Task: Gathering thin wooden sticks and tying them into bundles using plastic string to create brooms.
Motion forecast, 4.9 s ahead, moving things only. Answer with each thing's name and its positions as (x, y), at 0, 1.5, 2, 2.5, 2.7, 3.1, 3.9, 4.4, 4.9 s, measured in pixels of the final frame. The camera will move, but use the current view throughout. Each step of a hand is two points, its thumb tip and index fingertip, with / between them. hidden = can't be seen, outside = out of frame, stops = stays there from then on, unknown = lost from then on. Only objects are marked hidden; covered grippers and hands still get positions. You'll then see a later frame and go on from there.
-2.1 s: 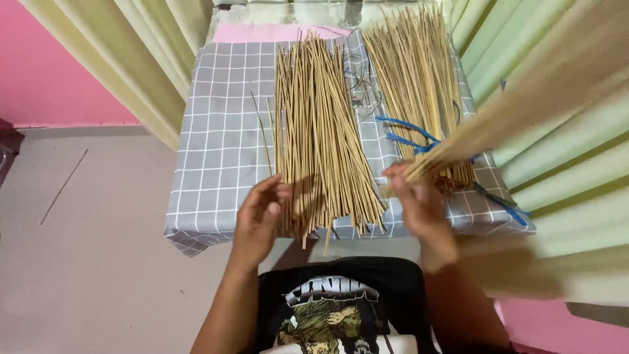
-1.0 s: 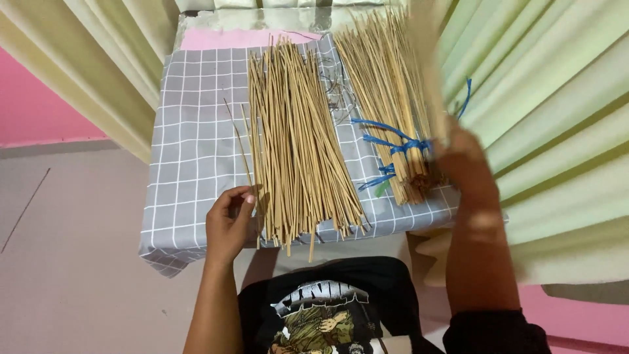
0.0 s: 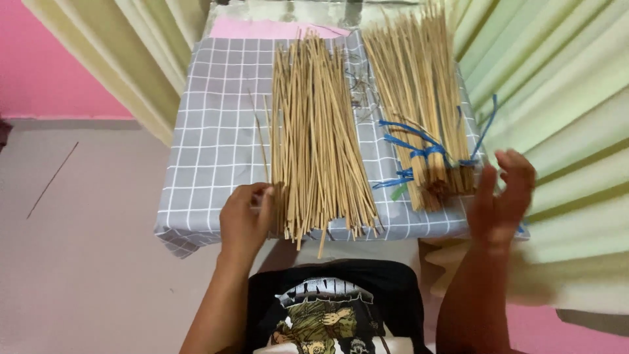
untied bunch of thin sticks: hidden (269, 116) (248, 98) (297, 98) (290, 93) (269, 99) (289, 113) (276, 113) (274, 110)
left hand: (270, 192)/(269, 188) (270, 152)/(264, 155) (252, 132)/(249, 144) (295, 152)/(285, 148) (288, 148)/(279, 145) (275, 138)/(284, 149) (312, 149)/(315, 153) (304, 151)/(309, 153) (307, 152)/(308, 150)
right hand: (491, 168)/(496, 156) (325, 165)/(333, 155) (331, 163)/(332, 156) (298, 150)/(293, 155) (310, 139)/(303, 147) (350, 144)/(338, 146) (320, 179)/(317, 174) (313, 179)/(316, 170) (329, 175)/(325, 172)

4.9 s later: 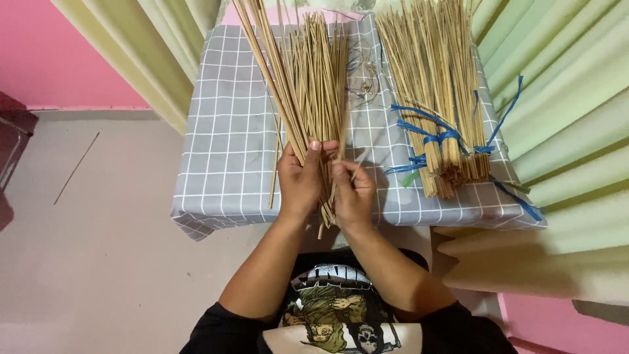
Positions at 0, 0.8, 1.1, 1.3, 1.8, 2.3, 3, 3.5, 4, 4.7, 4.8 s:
untied bunch of thin sticks: (283, 98) (319, 105) (331, 106) (355, 102) (328, 103) (315, 109) (331, 110) (421, 114) (411, 111) (409, 101) (408, 103)
left hand: (316, 140)/(317, 138) (330, 161)/(338, 165) (335, 167)/(337, 177) (346, 177)/(344, 191) (334, 169)/(336, 185) (327, 167)/(336, 179) (334, 170)/(343, 187) (325, 168)/(339, 184) (336, 173)/(345, 198) (336, 173)/(344, 203) (328, 170)/(339, 194)
right hand: (339, 164)/(335, 160) (372, 142)/(360, 150) (355, 152)/(345, 149) (345, 156)/(341, 158) (364, 150)/(354, 154) (383, 146)/(366, 152) (374, 143)/(361, 149) (387, 139)/(368, 142) (354, 154)/(352, 161) (365, 152)/(354, 150) (368, 153)/(356, 150)

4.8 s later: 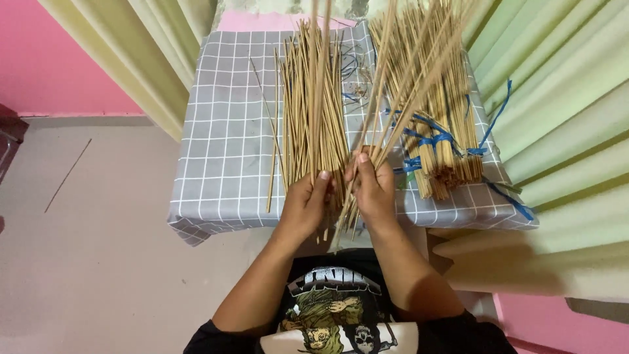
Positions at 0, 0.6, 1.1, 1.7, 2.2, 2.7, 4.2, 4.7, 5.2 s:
untied bunch of thin sticks: (401, 106) (404, 107) (406, 106) (411, 106) (412, 107) (425, 109) (488, 155) (495, 143) (402, 74)
left hand: (325, 173)/(336, 196) (331, 179)/(340, 194) (337, 179)/(343, 194) (346, 189)/(337, 210) (342, 180)/(335, 207) (354, 206)/(347, 208) (327, 192)/(347, 180) (289, 165)/(285, 166) (293, 161)/(278, 165)
right hand: (364, 156)/(352, 152) (344, 159)/(339, 158) (356, 153)/(348, 150) (348, 161)/(349, 161) (358, 157)/(352, 157) (367, 155)/(353, 171) (476, 147)/(445, 154) (441, 133)/(420, 143) (374, 145)/(370, 156)

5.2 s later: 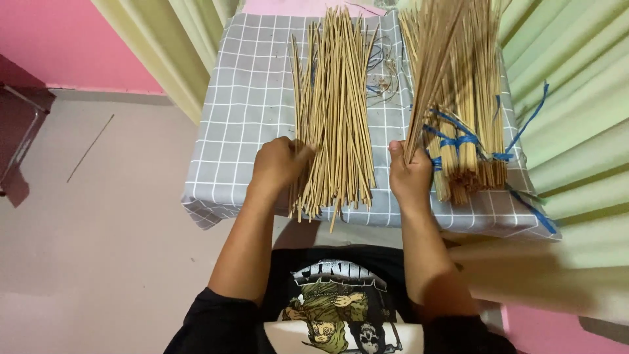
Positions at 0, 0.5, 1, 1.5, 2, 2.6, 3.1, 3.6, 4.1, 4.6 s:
untied bunch of thin sticks: (432, 69) (410, 74) (403, 73) (398, 72) (455, 87) (422, 87) (444, 91) (462, 102) (456, 103) (456, 104)
left hand: (311, 152)/(295, 154) (320, 153)/(299, 151) (298, 140)/(296, 146) (272, 147)/(269, 149) (333, 162)/(341, 161) (346, 175)/(355, 176) (350, 181)/(356, 177) (354, 181)/(357, 184) (357, 185)/(366, 185) (344, 179)/(349, 176)
right hand: (395, 142)/(390, 153) (391, 146)/(389, 160) (390, 147)/(391, 166) (391, 146)/(391, 167) (374, 152)/(368, 145) (350, 161)/(349, 165) (352, 166)/(354, 152) (378, 157)/(374, 156) (367, 163)/(366, 164) (369, 158)/(353, 164)

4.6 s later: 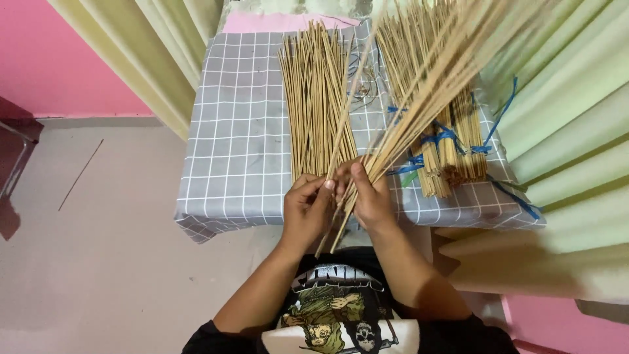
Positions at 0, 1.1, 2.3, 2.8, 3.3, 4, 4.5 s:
untied bunch of thin sticks: (428, 103) (464, 116) (425, 75) (425, 77) (453, 102) (446, 101) (451, 104)
left hand: (330, 183)/(334, 179) (351, 206)/(345, 188) (275, 178)/(267, 165) (235, 172)/(235, 171) (328, 183)/(339, 190) (337, 189)/(343, 194) (341, 189)/(345, 198)
right hand: (352, 161)/(338, 167) (369, 161)/(360, 170) (366, 143)/(362, 155) (370, 146)/(363, 156) (358, 160)/(344, 163) (351, 165)/(349, 160) (362, 160)/(359, 163)

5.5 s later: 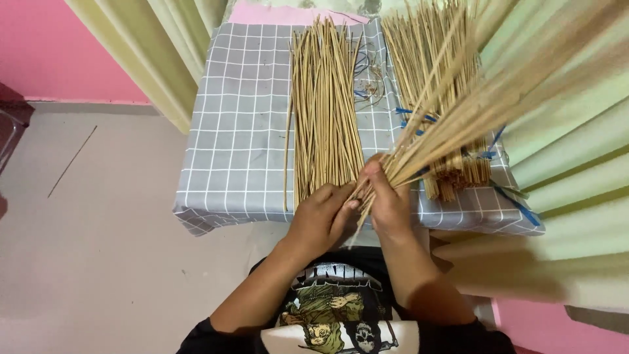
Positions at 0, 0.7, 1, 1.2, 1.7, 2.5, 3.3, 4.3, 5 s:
untied bunch of thin sticks: (467, 113) (422, 76) (422, 81) (412, 83) (396, 83) (484, 130) (477, 93) (185, 126) (199, 150)
left hand: (352, 203)/(355, 185) (294, 182)/(281, 168) (291, 182)/(284, 171) (279, 180)/(275, 176) (242, 174)/(240, 166) (329, 191)/(341, 180) (350, 209)/(351, 194) (297, 147)/(308, 177) (276, 176)/(302, 186)
right hand: (374, 160)/(367, 170) (370, 147)/(370, 162) (369, 146)/(370, 164) (368, 148)/(368, 168) (364, 153)/(367, 165) (387, 162)/(371, 164) (380, 153)/(380, 148) (338, 205)/(337, 189) (328, 209)/(317, 188)

